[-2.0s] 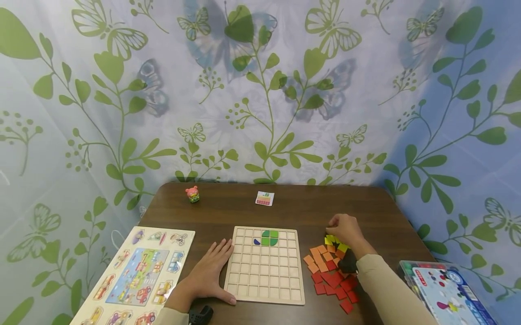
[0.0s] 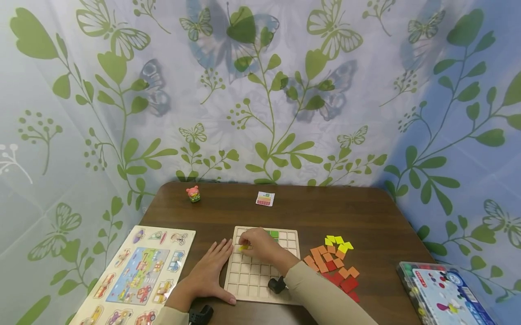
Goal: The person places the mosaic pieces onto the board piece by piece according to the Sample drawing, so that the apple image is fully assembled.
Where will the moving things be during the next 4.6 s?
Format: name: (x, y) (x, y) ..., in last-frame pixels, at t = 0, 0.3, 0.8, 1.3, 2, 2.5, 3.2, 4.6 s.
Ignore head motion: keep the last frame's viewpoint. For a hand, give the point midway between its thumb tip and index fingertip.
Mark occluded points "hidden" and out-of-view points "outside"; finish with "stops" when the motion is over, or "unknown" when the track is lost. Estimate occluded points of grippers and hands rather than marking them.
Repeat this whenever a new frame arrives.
yellow mosaic tile: (339, 239) (339, 239) (339, 239) (339, 239) (339, 239) (339, 239) hidden (330, 231)
right hand: (244, 250) (239, 251) (238, 250) (239, 250) (259, 241) (297, 231) (338, 240) (334, 233)

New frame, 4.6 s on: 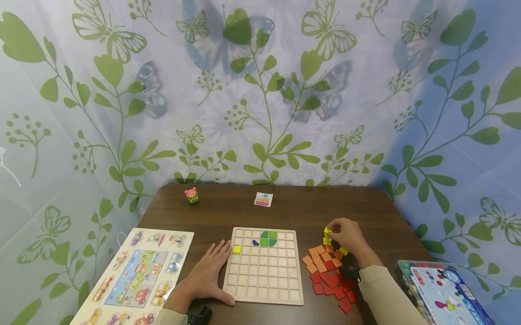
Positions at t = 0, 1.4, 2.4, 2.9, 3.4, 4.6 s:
yellow mosaic tile: (328, 230) (257, 245) (245, 249) stops
right hand: (332, 233) (261, 249) (249, 252) (253, 249) (280, 239) (349, 243)

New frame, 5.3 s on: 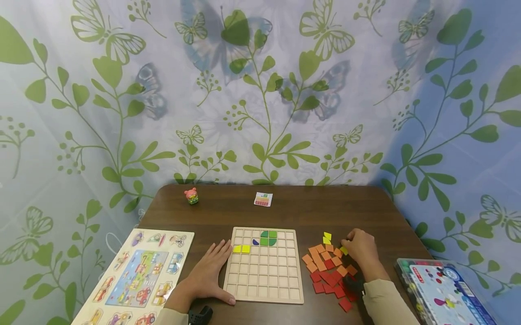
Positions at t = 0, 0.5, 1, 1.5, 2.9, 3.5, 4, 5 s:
yellow mosaic tile: hidden hidden (339, 237) (320, 235) (261, 250) (254, 249) stops
right hand: (351, 242) (351, 240) (342, 237) (322, 235) (263, 252) (258, 253) (259, 253) (294, 239)

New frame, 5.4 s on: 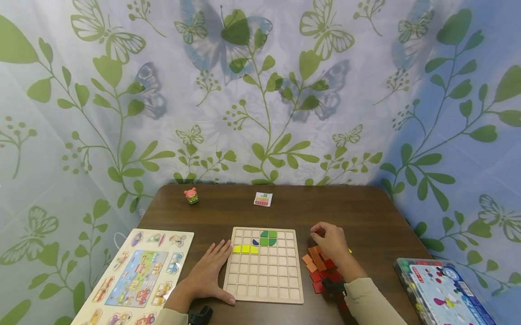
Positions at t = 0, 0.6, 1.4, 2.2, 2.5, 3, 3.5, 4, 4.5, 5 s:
yellow mosaic tile: (327, 235) (327, 235) (327, 235) (314, 230) (297, 236) (270, 248) (264, 250) stops
right hand: (315, 234) (330, 235) (332, 237) (318, 230) (301, 235) (276, 247) (267, 250) (266, 251) (268, 251) (284, 241)

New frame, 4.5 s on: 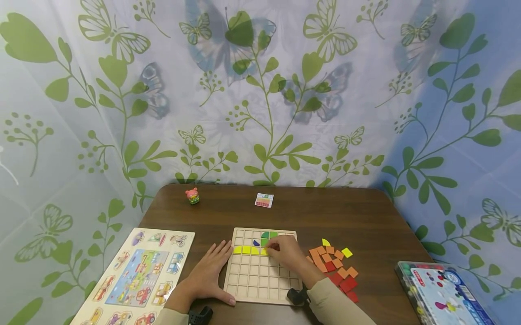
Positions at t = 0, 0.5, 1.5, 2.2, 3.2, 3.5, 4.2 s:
yellow mosaic tile: (347, 253) (347, 253) (347, 253) hidden (328, 243) (303, 243) (273, 251)
right hand: (269, 252) (285, 242) (274, 250) (335, 239) (332, 247) (306, 246) (277, 255)

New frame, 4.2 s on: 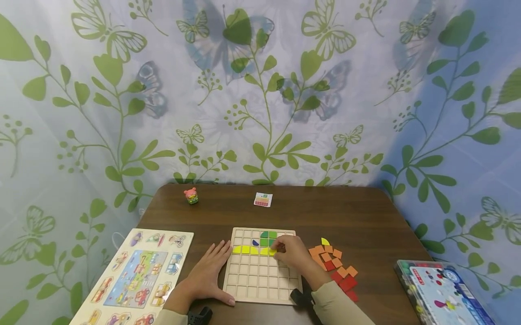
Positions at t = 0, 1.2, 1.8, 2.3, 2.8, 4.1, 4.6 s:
yellow quarter-circle mosaic tile: (325, 241) (324, 240) (321, 240) (292, 243) (281, 252) stops
right hand: (277, 255) (329, 241) (324, 239) (296, 243) (283, 252) (315, 253) (312, 250)

